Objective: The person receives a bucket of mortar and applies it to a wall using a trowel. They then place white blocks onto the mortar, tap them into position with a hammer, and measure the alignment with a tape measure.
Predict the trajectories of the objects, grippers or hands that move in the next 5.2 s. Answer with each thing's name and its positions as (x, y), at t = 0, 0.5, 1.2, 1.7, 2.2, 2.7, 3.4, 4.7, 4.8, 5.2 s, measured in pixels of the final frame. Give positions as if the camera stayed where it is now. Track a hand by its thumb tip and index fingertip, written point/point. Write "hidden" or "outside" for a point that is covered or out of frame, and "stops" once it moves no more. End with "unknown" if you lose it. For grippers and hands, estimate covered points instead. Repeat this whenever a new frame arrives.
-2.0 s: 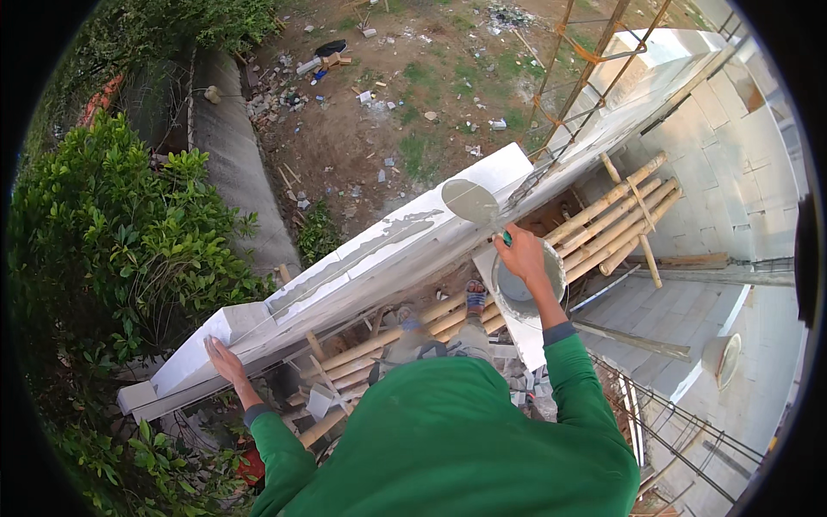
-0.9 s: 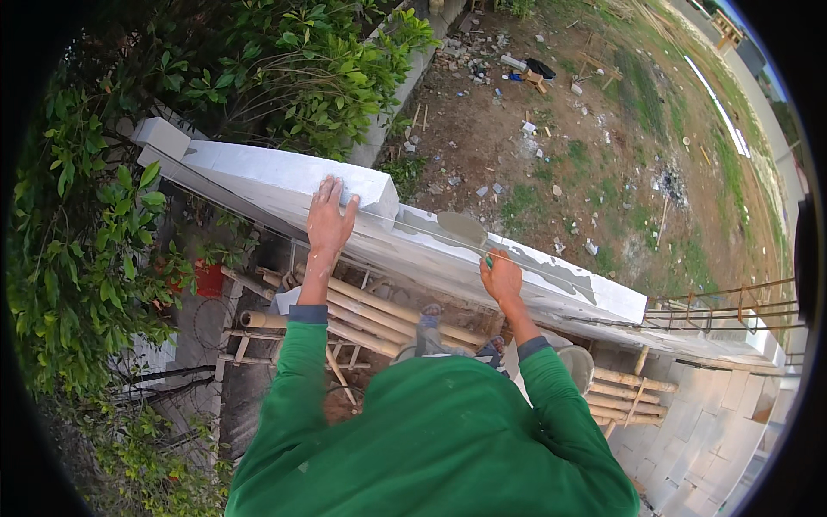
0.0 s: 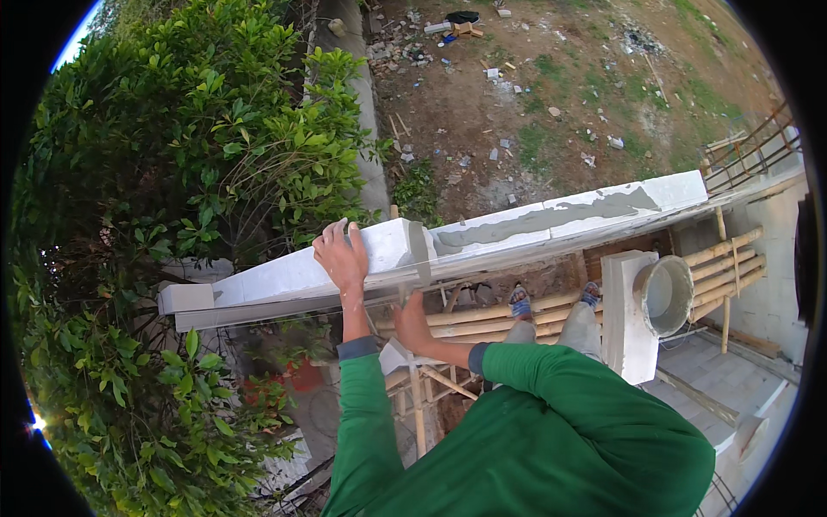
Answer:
trowel with green handle: (419, 258) (460, 254) (444, 292) (445, 294) (634, 287) (660, 290) (634, 265) (490, 278) (537, 275) (659, 300)
left hand: (351, 231)/(341, 226) (353, 230)/(343, 226) (347, 231)/(341, 228) (341, 232)/(335, 228) (331, 234)/(323, 230) (320, 236)/(308, 235) (336, 230)/(329, 226) (341, 232)/(336, 228) (341, 233)/(335, 229) (339, 227)/(328, 220)
right hand: (392, 312)/(406, 300) (474, 288)/(480, 294) (462, 298)/(457, 324) (467, 302)/(467, 328) (625, 320)/(624, 326) (647, 301)/(645, 306) (618, 303)/(618, 308) (501, 324)/(508, 315) (537, 321)/(545, 314) (649, 305)/(647, 309)

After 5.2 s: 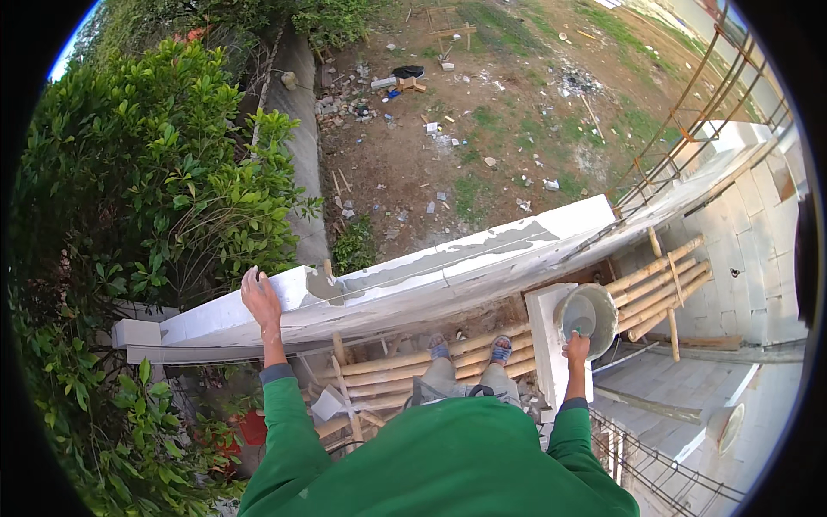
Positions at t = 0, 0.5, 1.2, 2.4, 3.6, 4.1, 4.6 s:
small red object: hidden hidden hidden hidden (540, 413) (537, 497) hidden
left hand: (265, 273)/(257, 267) (456, 373)/(457, 368) (474, 347)/(474, 350) (497, 372)/(499, 376) (464, 337)/(463, 338) (461, 318)/(459, 315) (447, 323)/(444, 320)
right hand: (572, 333)/(571, 337) (513, 371)/(514, 367) (526, 372)/(526, 372) (498, 395)/(504, 387) (546, 418)/(543, 415) (533, 503)/(533, 498) (501, 457)/(501, 454)

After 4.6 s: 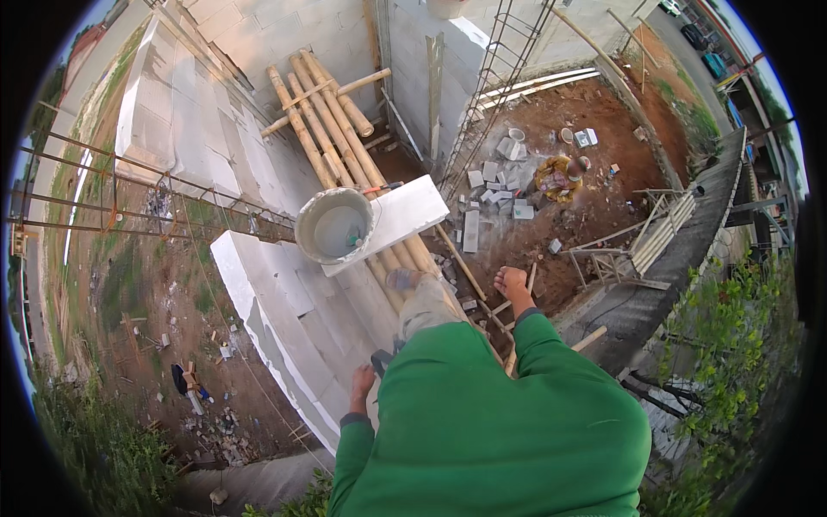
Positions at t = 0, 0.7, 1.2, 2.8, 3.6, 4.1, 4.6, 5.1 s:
grey mortar bucket: (335, 226) (335, 226) (335, 226) (345, 184) stops
white block with small hole: (390, 221) (390, 221) (390, 221) (390, 221) (389, 240) (383, 252) (367, 233) (370, 240)
left hand: (374, 367)/(373, 369) (380, 362)/(381, 364) (409, 385)/(408, 384) (330, 285)/(329, 288) (322, 264)/(332, 268) (320, 268)/(327, 286) (355, 252)/(340, 233) (353, 252)/(346, 237)
right hand: (505, 269)/(502, 270) (464, 255)/(468, 256) (396, 205)/(402, 207) (343, 176)/(343, 178) (456, 187)/(467, 204) (442, 197)/(458, 198) (405, 233)/(395, 210) (410, 221)/(384, 203)

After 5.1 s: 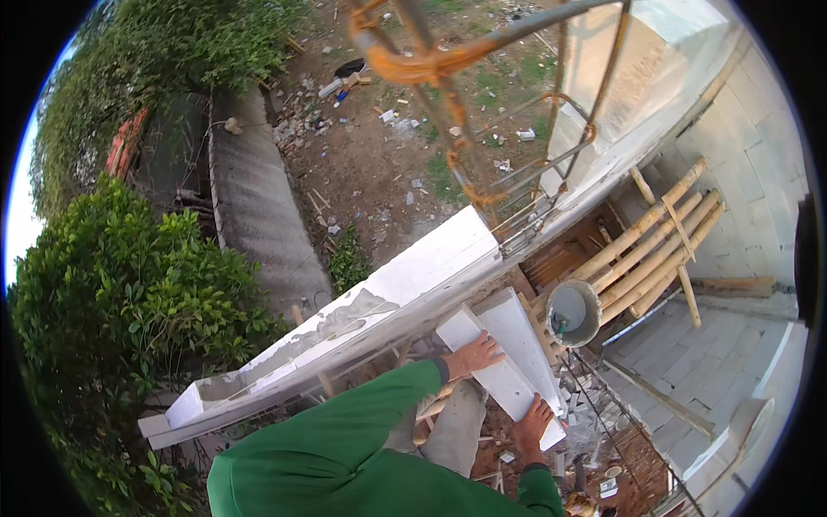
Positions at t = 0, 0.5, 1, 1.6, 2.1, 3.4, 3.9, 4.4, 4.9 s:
white block with small hole: (501, 376) (384, 428) (207, 361) (269, 322) (284, 338) (298, 344) (305, 338) (315, 338) (328, 332)
left hand: (486, 362)/(505, 353) (338, 459)/(350, 420) (175, 429)/(137, 388) (237, 379)/(221, 333) (245, 389)/(230, 346) (229, 403)/(202, 372) stops
right hand: (516, 421)/(540, 394) (498, 481)/(476, 429) (236, 464)/(144, 385) (289, 349)/(234, 315) (304, 362)/(252, 330) (395, 327)/(384, 282) (408, 312)/(401, 261) (418, 317)/(409, 270) (422, 313)/(424, 285)

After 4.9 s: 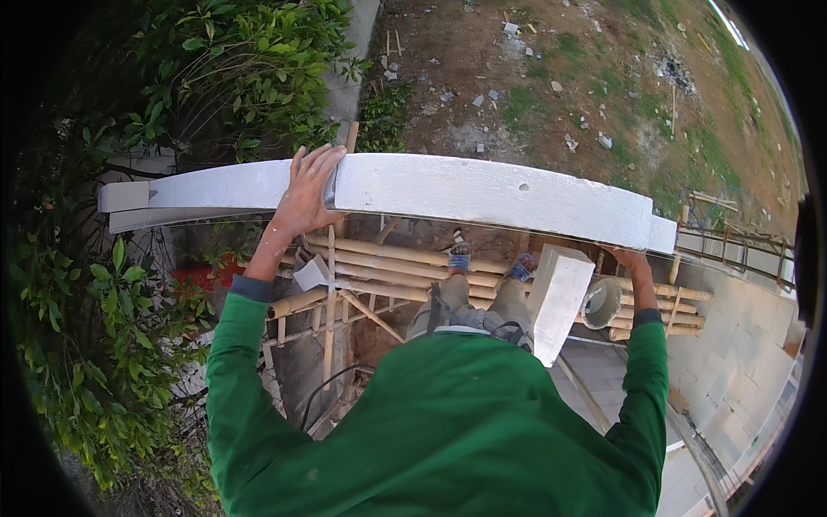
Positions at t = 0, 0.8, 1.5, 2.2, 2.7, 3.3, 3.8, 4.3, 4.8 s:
white block with small hole: (498, 194) (495, 194) (502, 189) (522, 173) stops
left hand: (341, 209)/(343, 150) (335, 206)/(340, 151) (335, 205)/(336, 149) (339, 202)/(339, 144) (358, 162)/(357, 132) (587, 161)/(572, 140) (547, 148)/(527, 117) (565, 157)/(547, 134) (569, 149)/(548, 131)
right hand: (596, 244)/(603, 226) (590, 235)/(606, 213) (610, 243)/(616, 243) (653, 253)/(656, 236) (593, 332)/(595, 333) (520, 359)/(515, 362) (561, 334)/(565, 333) (558, 326)/(561, 326) (569, 334)/(567, 335)

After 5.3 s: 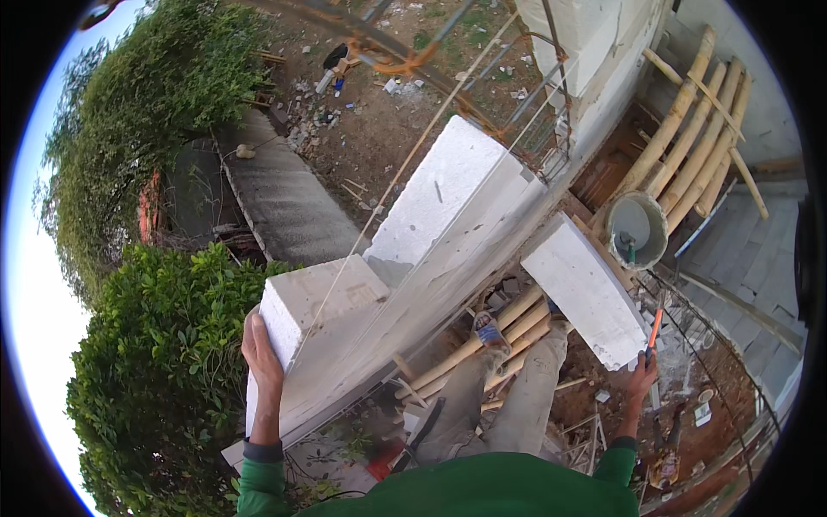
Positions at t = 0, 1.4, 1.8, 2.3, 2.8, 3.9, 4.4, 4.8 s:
claw hammer with orange handle: (655, 328) (226, 445) (275, 417) (309, 409) (328, 396) (289, 425) (284, 398) (314, 374)
left hand: (256, 322)/(266, 312) (308, 381)/(281, 331) stops
right hand: (642, 350)/(640, 353) (280, 472)/(307, 473) (324, 451)/(360, 459) (352, 434)/(383, 442) (368, 422)/(398, 423) (325, 453)/(355, 453) (319, 432)/(357, 434) (346, 415)/(388, 412)

